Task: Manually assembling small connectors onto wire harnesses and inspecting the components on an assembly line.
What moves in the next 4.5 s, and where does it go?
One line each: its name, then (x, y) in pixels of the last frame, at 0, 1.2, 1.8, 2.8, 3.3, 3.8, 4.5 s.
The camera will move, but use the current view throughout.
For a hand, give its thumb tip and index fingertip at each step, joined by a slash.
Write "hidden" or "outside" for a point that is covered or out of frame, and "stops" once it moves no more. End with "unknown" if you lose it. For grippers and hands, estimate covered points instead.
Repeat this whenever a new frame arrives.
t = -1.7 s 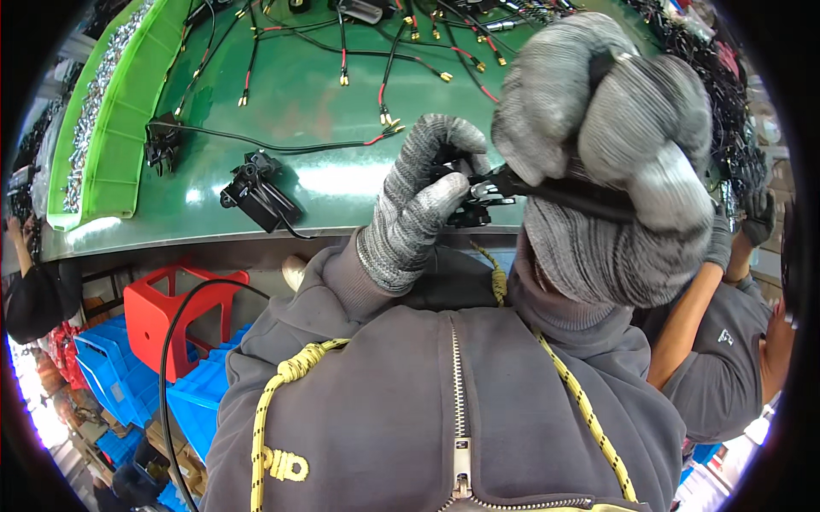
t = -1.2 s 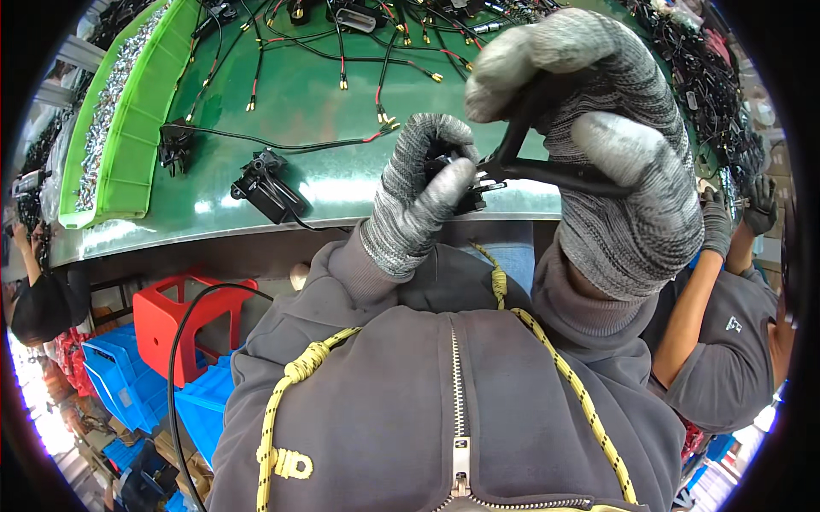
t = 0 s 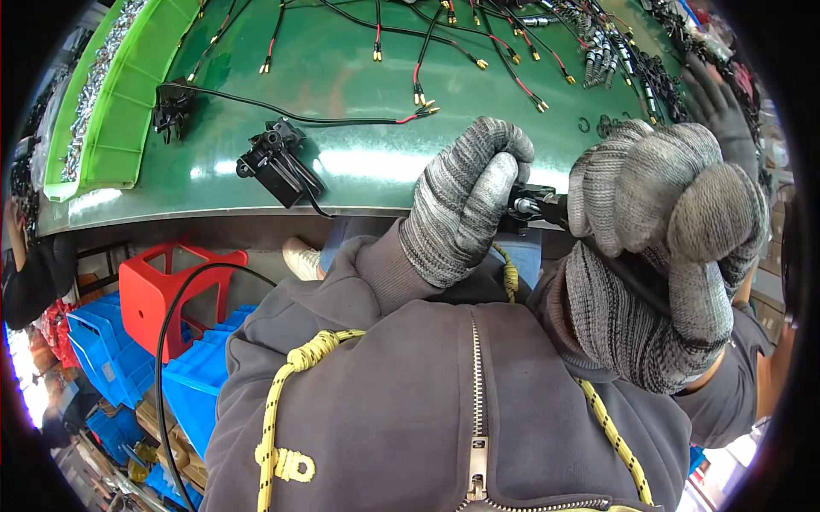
black-handled circlip pliers: (561, 211) hidden hidden hidden hidden (624, 212) (635, 240)
black brake housing with cable: (519, 205) (507, 194) (507, 191) (511, 183) (509, 188) (504, 189) (511, 193)
left hand: (508, 163)/(523, 160) (515, 191)/(512, 142) (504, 152)/(511, 125) (523, 188)/(528, 133) (524, 177)/(523, 137) (519, 169)/(516, 134) (518, 169)/(525, 140)
right hand: (706, 240)/(673, 184) (651, 73)/(651, 61) (570, 202)/(574, 172) (549, 183)/(551, 170) (577, 135)/(580, 99) unknown

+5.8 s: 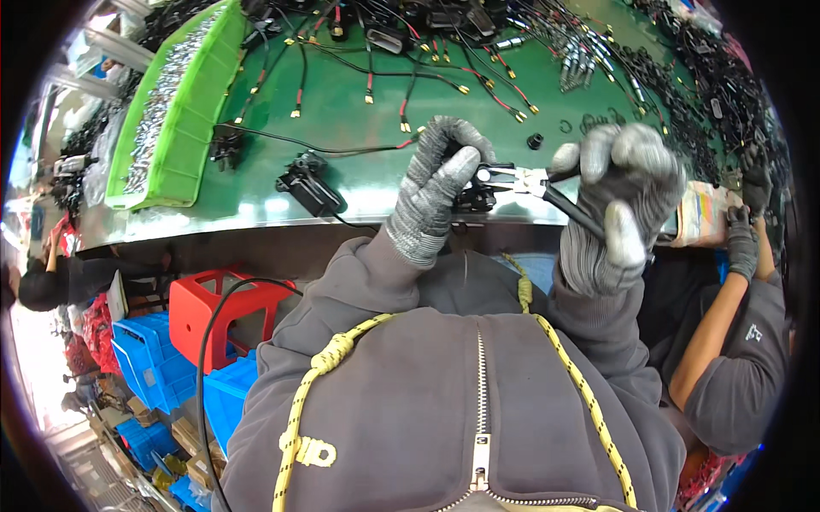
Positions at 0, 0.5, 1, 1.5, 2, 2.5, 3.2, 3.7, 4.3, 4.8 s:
black-handled circlip pliers: (541, 183) (640, 219) (679, 231) (663, 224) (638, 214) (596, 199) (545, 199) (587, 189) (614, 143) (611, 162)
black brake housing with cable: (310, 186) (310, 186) (310, 186) (365, 175) (379, 163) (461, 203) (472, 216) (479, 191) stops
metal piston with spring: hidden hidden hidden hidden hidden (595, 136) (478, 196) (468, 172) hidden hidden
left hand: (479, 161)/(477, 143) outside (328, 169)/(288, 137) (356, 202)/(366, 144) (377, 177)/(366, 128) (472, 227)/(458, 161) (470, 264)/(480, 174) (466, 167)/(470, 149) (470, 177)/(482, 128) (468, 168)/(468, 127)
right hand: (623, 198)/(651, 137) (702, 213)/(701, 180) (715, 191)/(715, 164) (655, 109)/(652, 103) (598, 78)/(604, 63) (585, 163)/(590, 95) (488, 226)/(496, 183) (530, 189)/(565, 128) (638, 113)/(677, 77) (655, 129)/(665, 80)

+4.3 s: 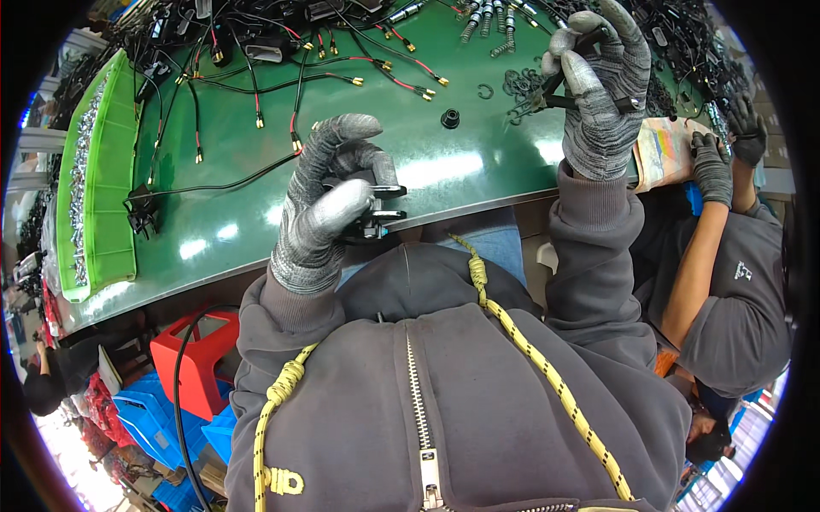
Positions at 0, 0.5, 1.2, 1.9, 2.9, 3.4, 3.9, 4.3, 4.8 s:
black-handled circlip pliers: (543, 99) (543, 122) (542, 147) (349, 207) (352, 180) (353, 170) (245, 268) (251, 259) (261, 313)
black brake housing with cable: (372, 209) (373, 204) (370, 206) (371, 212) (397, 186) (400, 178) (363, 210) (389, 204) (389, 213)
left hand: (367, 191)/(373, 124) (365, 178)/(359, 125) (365, 178)/(359, 135) (330, 142)/(369, 138) (380, 123)/(402, 131) (382, 124)/(396, 117) (342, 144)/(365, 146) (386, 183)/(372, 131) (361, 168)/(367, 127)
right hand: (568, 56)/(613, 4) (595, 73)/(598, 10) (621, 142)/(569, 44) unknown

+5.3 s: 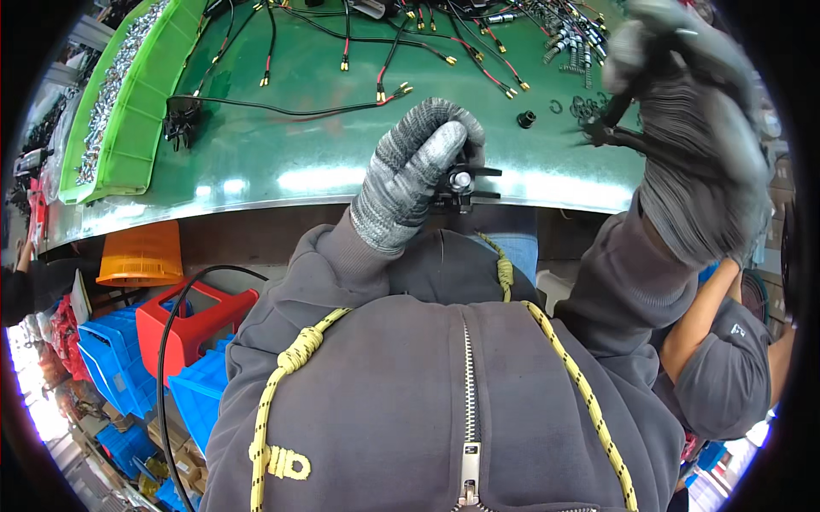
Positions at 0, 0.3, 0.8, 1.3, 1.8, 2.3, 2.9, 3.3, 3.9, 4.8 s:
black-handled circlip pliers: (607, 131) hidden hidden hidden (552, 152) (537, 160) (548, 163) (535, 158) (535, 158) (616, 176)
black brake housing with cable: (461, 187) (456, 192) (462, 174) (456, 177) (461, 175) (456, 174) (456, 178) (457, 179) (465, 176) (543, 175)
small black rubber cap: (525, 119) (525, 119) (502, 152) hidden hidden hidden hidden hidden hidden hidden
metal piston with spring: (461, 180) (459, 188) (468, 165) hidden hidden hidden hidden hidden hidden hidden
left hand: (458, 127)/(476, 137) (460, 138)/(476, 141) (462, 129)/(471, 117) (464, 126)/(466, 110) (469, 143)/(463, 116) (468, 152)/(465, 112) (454, 127)/(465, 117) (456, 120)/(469, 118) (461, 126)/(473, 120) (262, 86)/(242, 60)
right hand: (707, 110)/(672, 18) (541, 124)/(540, 106) (511, 171)/(511, 140) (492, 172)/(481, 136) (721, 141)/(741, 83) (676, 159)/(656, 77) (690, 164)/(695, 112) (690, 196)/(673, 64) (657, 170)/(649, 34) (574, 181)/(585, 162)

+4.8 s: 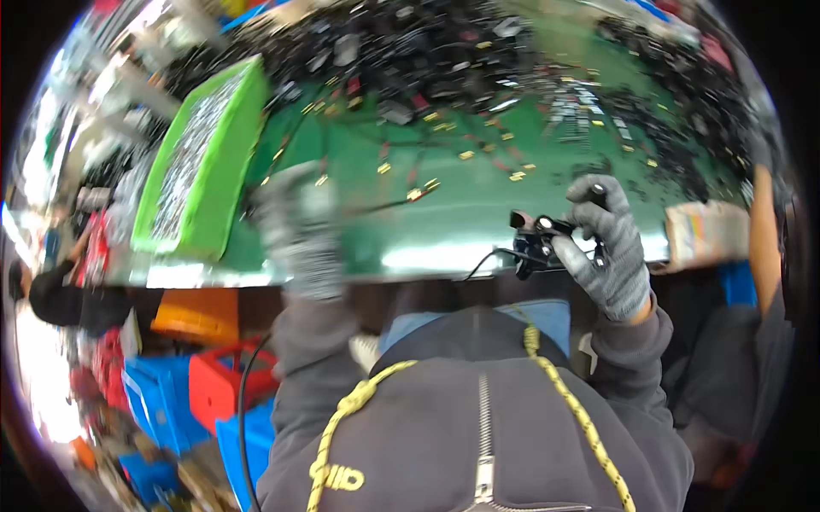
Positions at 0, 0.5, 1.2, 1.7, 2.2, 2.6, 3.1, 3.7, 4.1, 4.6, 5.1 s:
black-handled circlip pliers: (598, 230) (661, 134) (614, 65) hidden hidden hidden (553, 192) (514, 251) (596, 164) (576, 164) (573, 166)
black brake housing with cable: (538, 243) (649, 78) (602, 22) hidden hidden hidden hidden hidden hidden hidden hidden
black brake housing with cable: (254, 205) (258, 213) (325, 211) (392, 227) (435, 235) (443, 241) (460, 244) (460, 248) (450, 236) (441, 248) (442, 247)
metal piston with spring: hidden hidden hidden hidden hidden hidden (487, 229) (476, 249) (439, 223) (436, 234) (437, 235)
left hand: (328, 188)/(312, 167) (279, 214)/(259, 199) (294, 218)/(311, 198) (372, 232)/(398, 194) (457, 253)/(448, 206) (465, 256)/(455, 217) (491, 265)/(474, 222) (481, 269)/(466, 216) (453, 246)/(443, 195) (428, 236)/(438, 203) (431, 235)/(436, 206)
right hand: (563, 243)/(572, 225) (672, 75)/(666, 87) outside/(590, 2) (608, 103)/(611, 93) (621, 135)/(632, 128) (642, 99)/(649, 97) (511, 223)/(517, 202) (479, 266)/(485, 240) (597, 128)/(627, 84) (589, 125)/(612, 92) (590, 130)/(604, 96)

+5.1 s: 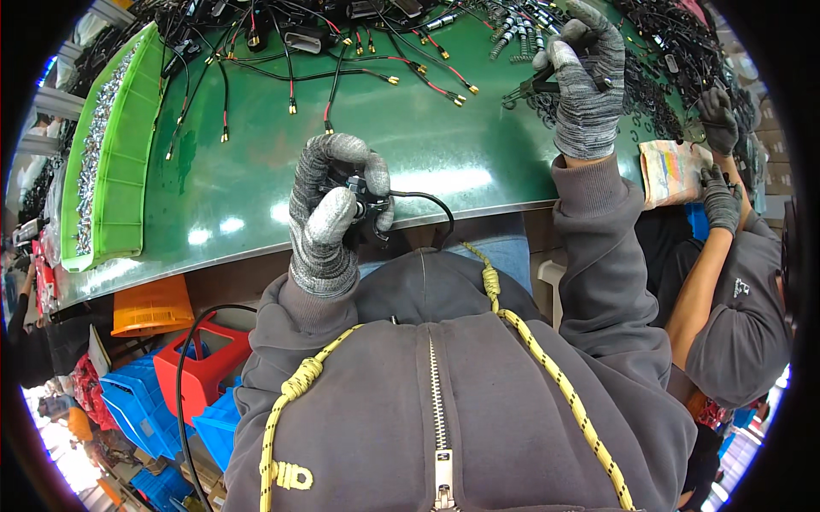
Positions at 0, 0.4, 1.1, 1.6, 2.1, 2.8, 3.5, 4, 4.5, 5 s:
black-handled circlip pliers: (536, 86) (543, 142) (543, 146) (361, 193) (329, 194) (373, 184) (268, 271) (276, 238) (614, 80) hidden
black brake housing with cable: (363, 202) (368, 196) (360, 194) (363, 206) (365, 206) (378, 215) (380, 221) (396, 220) (373, 198) (367, 204)
left hand: (345, 190)/(352, 148) (357, 178)/(350, 147) (370, 178)/(352, 144) (298, 189)/(364, 139) (301, 168)/(377, 150) (304, 158)/(379, 121) (335, 155)/(389, 145) (366, 167)/(407, 161) (392, 200)/(392, 159) (381, 203)/(361, 158)
right hand: (558, 44)/(579, 7) (580, 97)/(561, 42) (620, 138)/(587, 59) outside outside (430, 77)/(333, 45) (336, 201)/(221, 173) (348, 300)/(325, 266) (604, 13)/outside (563, 33)/(568, 26)

